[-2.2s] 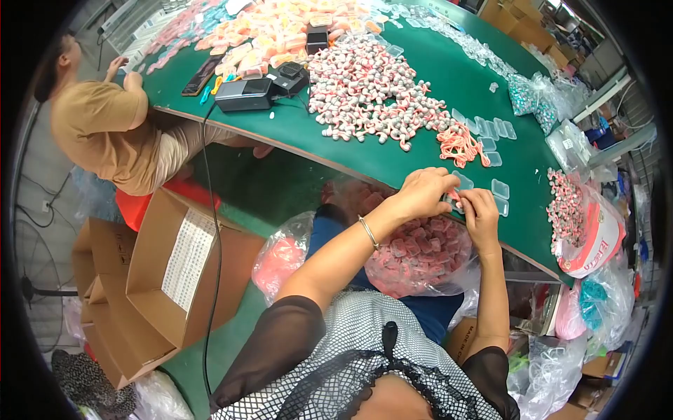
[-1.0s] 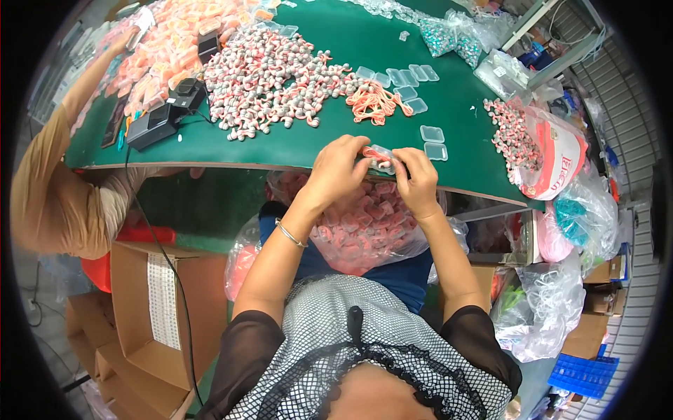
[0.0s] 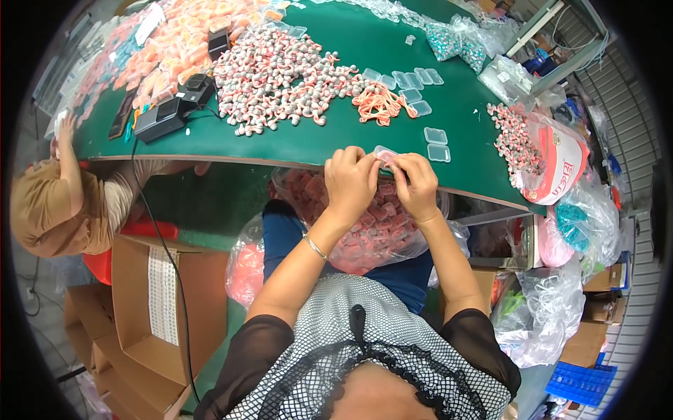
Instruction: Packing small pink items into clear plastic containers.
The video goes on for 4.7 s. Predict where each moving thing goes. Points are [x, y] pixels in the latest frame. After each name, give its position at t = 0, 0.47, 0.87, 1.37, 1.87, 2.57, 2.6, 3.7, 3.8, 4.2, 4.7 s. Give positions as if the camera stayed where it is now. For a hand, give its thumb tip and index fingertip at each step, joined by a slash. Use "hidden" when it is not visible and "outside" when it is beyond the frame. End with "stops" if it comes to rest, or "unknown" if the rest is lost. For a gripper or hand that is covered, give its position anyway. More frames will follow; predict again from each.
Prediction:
clear hinged plastic case: [385, 157] [386, 160] [390, 188] [387, 216] hidden hidden hidden hidden hidden hidden hidden
clear hinged plastic case: [437, 144] [437, 144] [437, 144] [430, 136] [417, 150] [422, 154] [422, 154] [422, 154] [422, 154] [419, 150] [411, 157]
left hand: [377, 166]/[373, 156] [371, 169]/[375, 146] [380, 191]/[382, 176] [384, 219]/[382, 213] [338, 135]/[335, 124] [322, 128]/[324, 115] [327, 128]/[329, 116] [405, 158]/[405, 152] [410, 160]/[409, 155] [410, 165]/[410, 151] [399, 176]/[401, 155]
right hand: [394, 165]/[397, 159] [391, 175]/[393, 164] [393, 191]/[394, 177] [423, 144]/[429, 140] [427, 163]/[425, 161] [499, 145]/[499, 143] [501, 147]/[502, 147] [419, 168]/[424, 163] [415, 167]/[422, 163] [420, 165]/[423, 161] [405, 116]/[410, 110]

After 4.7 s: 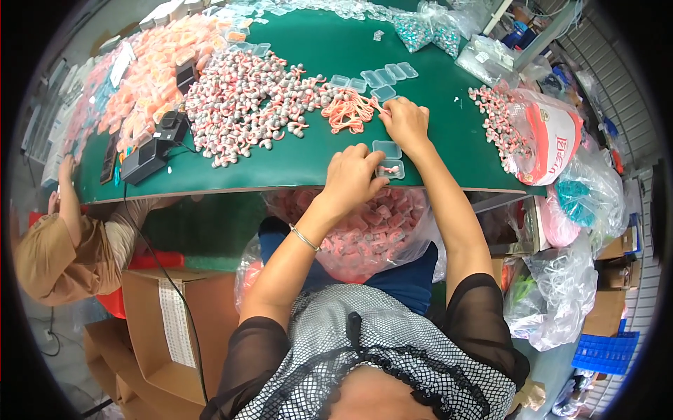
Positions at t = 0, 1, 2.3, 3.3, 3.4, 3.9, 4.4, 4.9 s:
clear hinged plastic case: [388, 160] [387, 150] [383, 164] [383, 165] [382, 165] [386, 169] [373, 213] hidden
coiled pink cord: [377, 106] [387, 159] [380, 165] hidden hidden hidden hidden hidden
left hand: [382, 180]/[380, 157] [394, 174]/[385, 155] [381, 181]/[370, 148] [381, 169]/[377, 169] [380, 177]/[377, 166] [382, 179]/[385, 158] [371, 216]/[366, 205] [366, 229]/[362, 226]
right hand: [381, 115]/[386, 108] [407, 154]/[401, 149] [396, 157]/[399, 153] [398, 168]/[396, 159] [398, 169]/[396, 160] [396, 177]/[397, 164] [380, 215]/[380, 205] [397, 128]/[396, 114]

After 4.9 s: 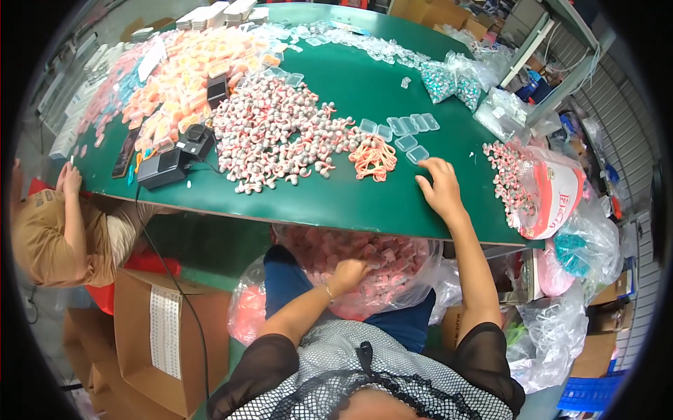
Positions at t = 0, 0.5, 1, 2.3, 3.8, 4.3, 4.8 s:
clear hinged plastic case: [412, 149] [425, 168] [416, 199] [415, 204] [413, 199] [405, 202] [403, 203]
left hand: [372, 271]/[368, 267] [377, 274]/[384, 262] [311, 171]/[311, 169] [315, 186]/[315, 181] [413, 214]/[410, 207] [403, 222]/[400, 202] [402, 223]/[397, 204]
right hand: [420, 180]/[421, 168] [434, 172]/[436, 159] [432, 196]/[436, 203] [494, 157]/[494, 153] [421, 211]/[419, 207] [404, 157]/[402, 152] [413, 149]/[411, 149]

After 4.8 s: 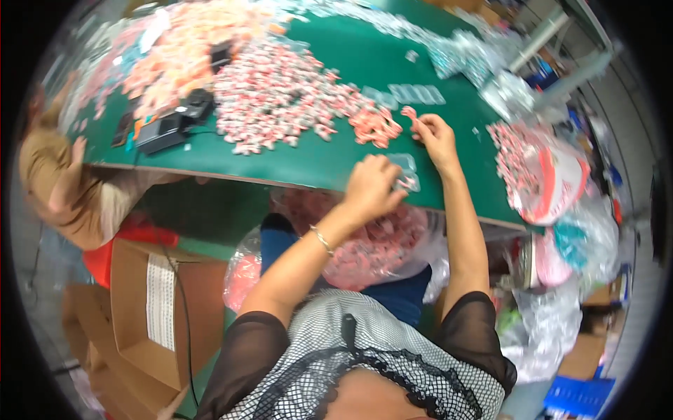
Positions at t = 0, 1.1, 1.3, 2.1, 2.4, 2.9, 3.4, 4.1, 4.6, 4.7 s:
clear hinged plastic case: [404, 173] [408, 175] [409, 175] [407, 182] [407, 181] [406, 180] [408, 183] [391, 202] hidden hidden
clear hinged plastic case: [379, 98] [379, 98] [379, 98] [379, 98] [379, 98] [379, 98] [379, 98] [379, 98] [421, 148] [417, 166]
coiled pink cord: [412, 118] [407, 180] [408, 181] [404, 183] hidden hidden hidden hidden hidden hidden
left hand: [402, 193]/[398, 174] [403, 195]/[403, 173] [403, 196]/[402, 173] [397, 180]/[393, 173] [398, 176]/[393, 172] [398, 188]/[394, 183] [395, 189]/[400, 166] [384, 213]/[377, 204] [366, 244]/[371, 235] [361, 247]/[365, 241]
right hand: [417, 122]/[415, 122] [420, 172]/[420, 161] [412, 168]/[413, 157] [418, 183]/[422, 179] [416, 183]/[420, 180] [413, 190]/[418, 186] [408, 197]/[414, 187] [404, 133]/[401, 127] [429, 165]/[428, 160] [421, 185]/[419, 179]

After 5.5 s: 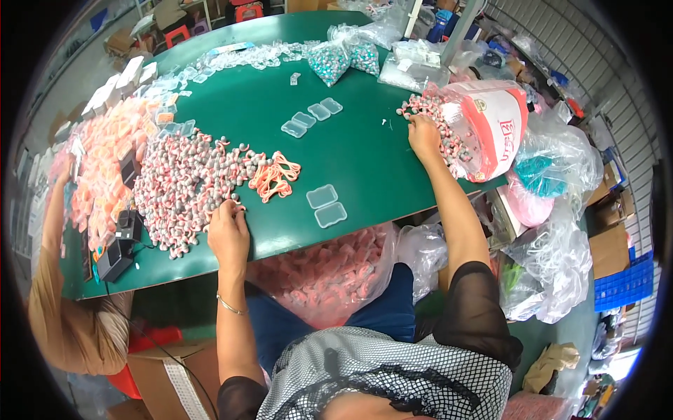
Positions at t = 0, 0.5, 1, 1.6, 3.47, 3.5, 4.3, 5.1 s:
pink and grey earplug: [238, 205] [263, 210] [325, 214] [330, 214] hidden hidden hidden hidden
pink and grey earplug: hidden [400, 132] [340, 205] [340, 210] hidden hidden hidden hidden
left hand: [239, 211]/[234, 205] [261, 212]/[258, 206] [328, 214]/[323, 212] [336, 224]/[327, 209] [335, 225]/[323, 208] [334, 225]/[322, 208] [322, 211]/[316, 207] [318, 206]/[316, 202]
right hand: [410, 123]/[410, 119] [401, 134]/[399, 128] [338, 215]/[339, 203] [327, 169]/[324, 160] [334, 189]/[331, 179] [335, 191]/[332, 180] [344, 211]/[345, 206] [344, 211]/[345, 206]

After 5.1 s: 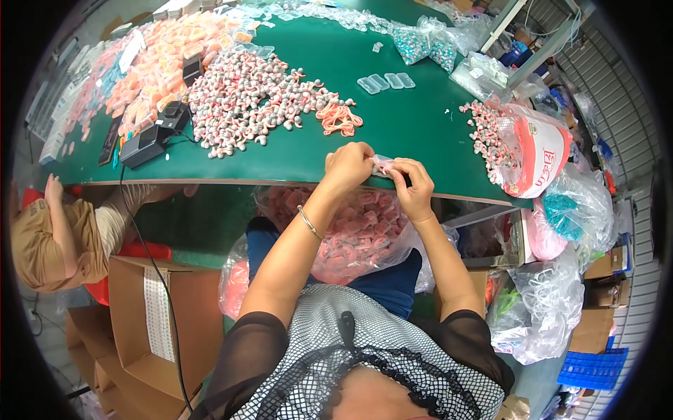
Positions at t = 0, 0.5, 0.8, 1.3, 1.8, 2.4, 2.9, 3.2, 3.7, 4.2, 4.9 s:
left hand: [369, 159]/[367, 156] [377, 167]/[369, 165] [377, 170]/[372, 169] [376, 169]/[371, 170] [374, 170]/[366, 163] [372, 175]/[370, 159] [379, 189]/[372, 164] [379, 183]/[374, 163] [377, 175]/[373, 167] [375, 168]/[368, 169] [372, 174]/[379, 162]

